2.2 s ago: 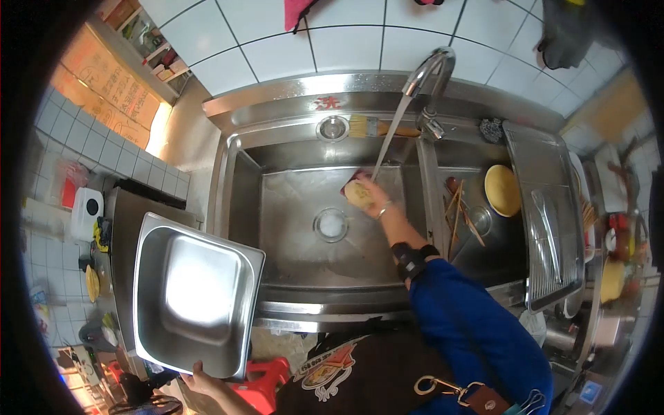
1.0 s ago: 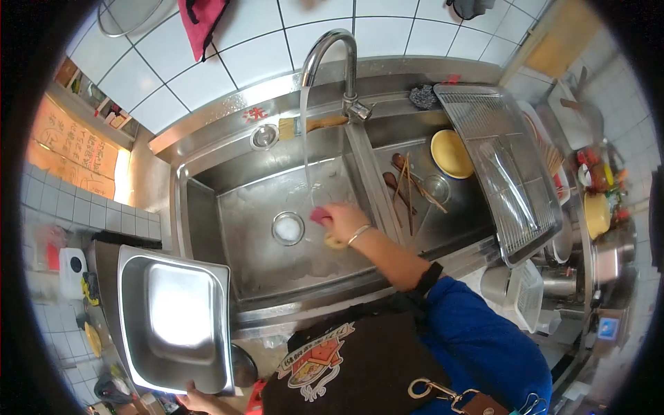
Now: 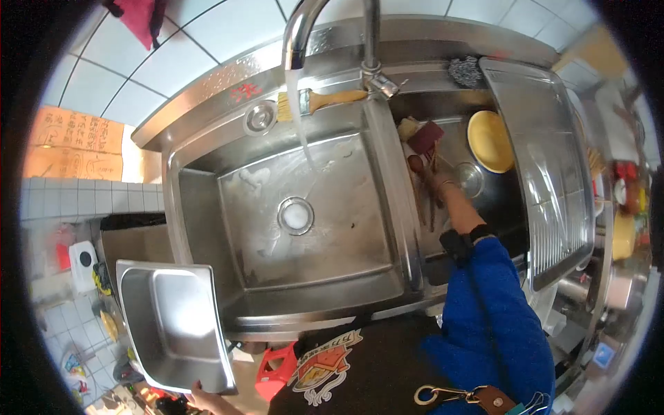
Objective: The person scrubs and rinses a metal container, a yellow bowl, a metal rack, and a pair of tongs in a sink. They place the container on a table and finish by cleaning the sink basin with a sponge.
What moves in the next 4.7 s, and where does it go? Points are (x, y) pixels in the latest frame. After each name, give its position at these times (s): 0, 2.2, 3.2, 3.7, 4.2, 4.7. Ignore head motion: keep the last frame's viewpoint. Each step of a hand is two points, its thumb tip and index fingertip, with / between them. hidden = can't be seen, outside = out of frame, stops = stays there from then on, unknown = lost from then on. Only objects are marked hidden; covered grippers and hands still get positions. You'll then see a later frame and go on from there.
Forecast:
deep steel container: (174, 327) (425, 347) (599, 356) (634, 312) (640, 292) (634, 290)
left hand: (194, 382)/(188, 380) (248, 386)/(239, 374) (588, 322)/(586, 313) (603, 264)/(591, 245) (613, 241)/(598, 227) (601, 237)/(597, 229)
right hand: (425, 173)/(436, 169) (470, 359)/(459, 342) (572, 363)/(578, 355) (609, 329)/(610, 319) (619, 305)/(619, 299) (606, 291)/(603, 287)

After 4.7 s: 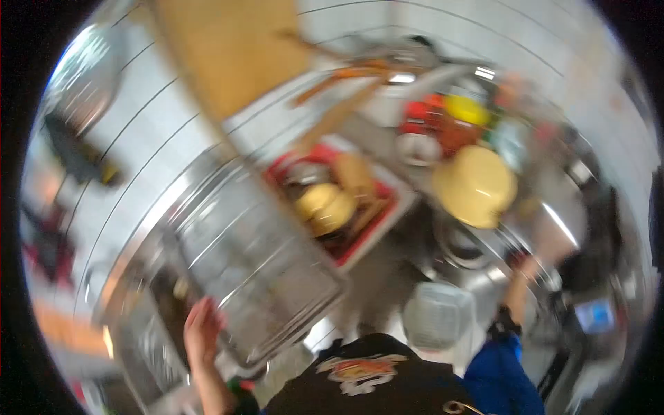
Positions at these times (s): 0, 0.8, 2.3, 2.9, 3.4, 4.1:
metal tray with wire rack: (254, 265) (242, 272) (196, 404) (180, 406) stops
metal tongs: (240, 282) (240, 282) (240, 282) (240, 282) (193, 375) (188, 316)
left hand: (201, 307)/(206, 300) (219, 326)/(215, 329) outside outside stops
right hand: (528, 252)/(521, 251) (301, 249)/(310, 244) (203, 359)/(207, 356) (180, 411)/(168, 398) (185, 398)/(164, 381) (183, 367)/(172, 352)

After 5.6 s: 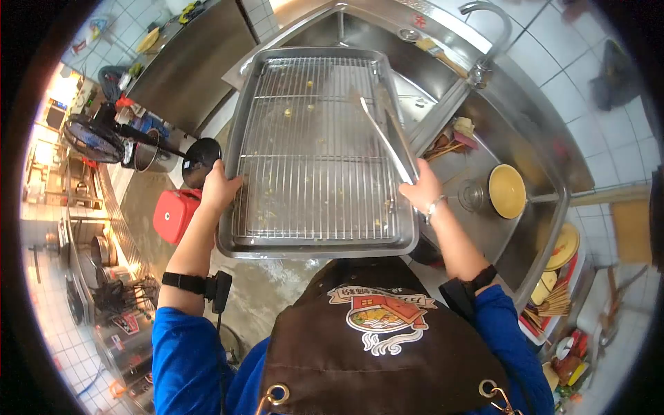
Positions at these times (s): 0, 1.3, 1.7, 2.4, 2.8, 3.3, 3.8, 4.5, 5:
metal tray with wire rack: (316, 150) (324, 68) (342, 60) (331, 103) (340, 109) (335, 98) (315, 101) (330, 105) (329, 105)
metal tongs: (386, 137) (357, 126) (365, 111) (381, 113) (378, 115) (372, 97) (363, 82) stops
left hand: (239, 176)/(224, 169) outside outside (273, 64)/(287, 51) (241, 66)/(240, 50) (252, 102)/(234, 90) (222, 83)/(218, 82) (232, 99)/(234, 98) (234, 101)/(234, 97)
right hand: (405, 185)/(416, 162) (382, 182)/(374, 165) (397, 169)/(391, 153) (355, 138)/(383, 139) (360, 133)/(390, 139) (351, 104)/(378, 109) (407, 109)/(408, 107) (466, 140)/(468, 120) (463, 135)/(468, 130)

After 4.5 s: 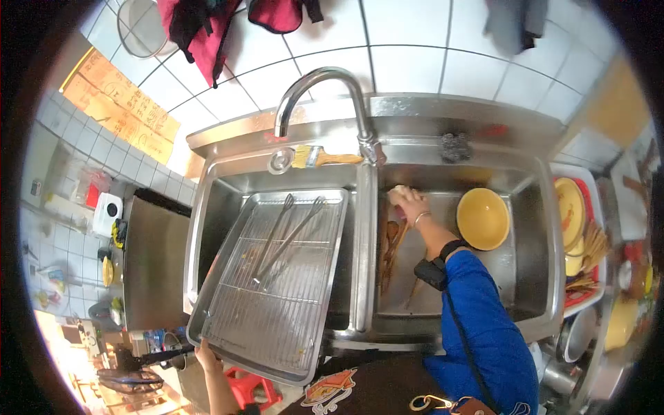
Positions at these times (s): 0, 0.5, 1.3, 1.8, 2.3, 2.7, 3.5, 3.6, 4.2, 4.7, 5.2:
yellow sponge with maroon scouring pad: (398, 199) (400, 204) (376, 157) (380, 155) (403, 287) (307, 373) (284, 310) (286, 307) (286, 300) (282, 314) (230, 377)
chrome faucet handle: (375, 154) (375, 154) (361, 149) (355, 158) (325, 195) hidden hidden hidden hidden hidden hidden
left hand: (203, 337)/(204, 331) (206, 339)/(204, 333) (202, 369)/(196, 370) (218, 399)/(215, 402) (225, 381)/(226, 380) (244, 381)/(248, 375) (277, 311)/(274, 304) (280, 309)/(276, 302) (280, 303)/(276, 296) (276, 317)/(273, 310) (222, 376)/(220, 366)
right hand: (410, 211)/(397, 191) (404, 206)/(405, 197) (374, 146)/(372, 137) (379, 143)/(377, 135) (402, 297)/(392, 285) (297, 375)/(298, 366) (270, 260)/(275, 251) (267, 259)/(272, 252) (262, 270)/(269, 266) (265, 273)/(271, 266) (272, 398)/(270, 390)

